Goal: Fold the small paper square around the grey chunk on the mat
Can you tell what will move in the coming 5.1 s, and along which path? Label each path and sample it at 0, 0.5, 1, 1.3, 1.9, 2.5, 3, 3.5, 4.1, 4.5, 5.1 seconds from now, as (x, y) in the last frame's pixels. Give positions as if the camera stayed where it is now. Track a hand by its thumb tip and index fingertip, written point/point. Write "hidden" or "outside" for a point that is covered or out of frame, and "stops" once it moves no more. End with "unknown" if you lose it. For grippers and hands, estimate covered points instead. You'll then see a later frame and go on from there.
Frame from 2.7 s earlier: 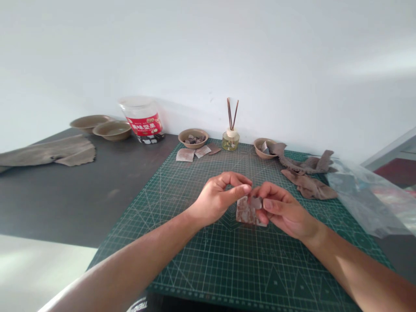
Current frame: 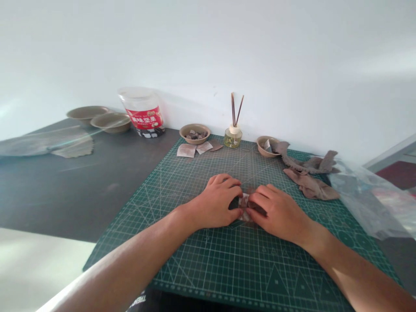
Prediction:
small grey stone chunk: (247, 204) (247, 205) (244, 210) (246, 211) (253, 201) (251, 202) (245, 207) (257, 198) (249, 199) (252, 200) (246, 205)
right hand: (250, 208)/(253, 208) (254, 210)/(249, 210) (249, 212)/(252, 217) (251, 214)/(256, 218) (256, 206)/(256, 209) (254, 209)/(256, 213) (252, 209)/(253, 213) (257, 204)/(261, 208) (255, 203)/(256, 208) (254, 208)/(259, 212) (253, 207)/(256, 212)

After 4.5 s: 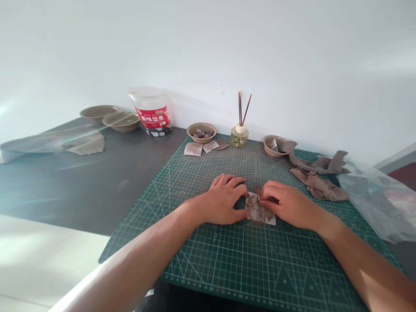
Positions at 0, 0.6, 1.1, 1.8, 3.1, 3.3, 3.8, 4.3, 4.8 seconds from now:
small grey stone chunk: (259, 199) (254, 204) (263, 201) (262, 202) (264, 202) (252, 208) (267, 203) (253, 214) (264, 199)

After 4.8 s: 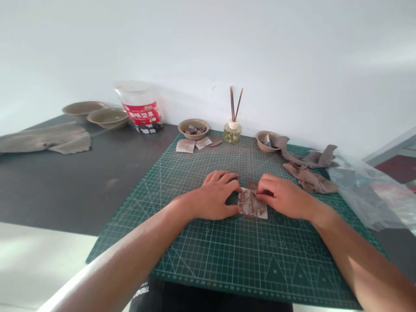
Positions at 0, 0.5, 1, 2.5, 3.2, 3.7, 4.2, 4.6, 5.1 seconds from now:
small grey stone chunk: (256, 194) (250, 209) (252, 195) (251, 202) (249, 206) (258, 189) (255, 213) (249, 207) (261, 198)
right hand: (256, 200)/(261, 204) (254, 210)/(257, 214) (256, 201)/(256, 204) (255, 203)/(258, 205) (254, 205)/(255, 209) (259, 197)/(262, 201) (258, 213)/(262, 216) (257, 206)/(260, 211) (259, 204)/(263, 207)

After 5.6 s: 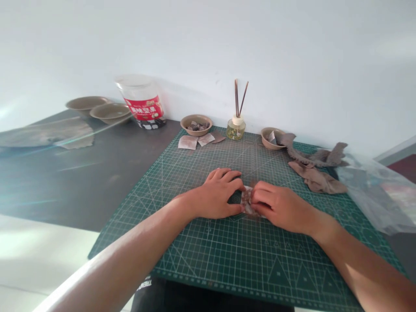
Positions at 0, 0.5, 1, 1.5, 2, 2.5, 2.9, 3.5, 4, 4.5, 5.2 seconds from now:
small grey stone chunk: (251, 202) (263, 195) (252, 204) (258, 191) (257, 200) (253, 196) (255, 200) (252, 197) (259, 195) (252, 203) (251, 206)

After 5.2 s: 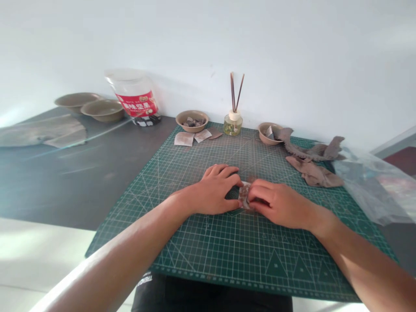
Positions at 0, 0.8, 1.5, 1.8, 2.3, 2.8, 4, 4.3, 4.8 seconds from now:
small grey stone chunk: (248, 201) (249, 191) (254, 197) (254, 192) (248, 195) (254, 189) (258, 196) (257, 187) (247, 200)
right hand: (255, 201)/(254, 203) (255, 193)/(253, 195) (257, 200)/(262, 203) (258, 196)/(259, 200) (254, 196)/(255, 200) (256, 195)/(256, 197) (258, 198)/(261, 202) (257, 193)/(261, 197) (254, 198)/(256, 203)

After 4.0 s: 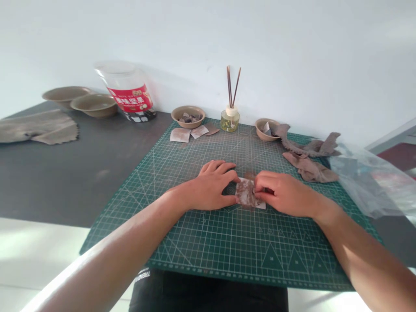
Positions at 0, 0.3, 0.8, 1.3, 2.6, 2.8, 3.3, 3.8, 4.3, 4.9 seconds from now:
small grey stone chunk: (254, 192) (253, 183) (243, 196) (250, 180) (245, 181) (249, 202) (248, 189) (243, 190) (248, 189) (244, 189)
right hand: (254, 194)/(256, 198) (253, 190)/(257, 193) (250, 194)/(252, 199) (252, 187)/(256, 190) (253, 186)/(254, 190) (251, 201)/(254, 204) (251, 192)/(252, 196) (249, 192)/(249, 195) stops

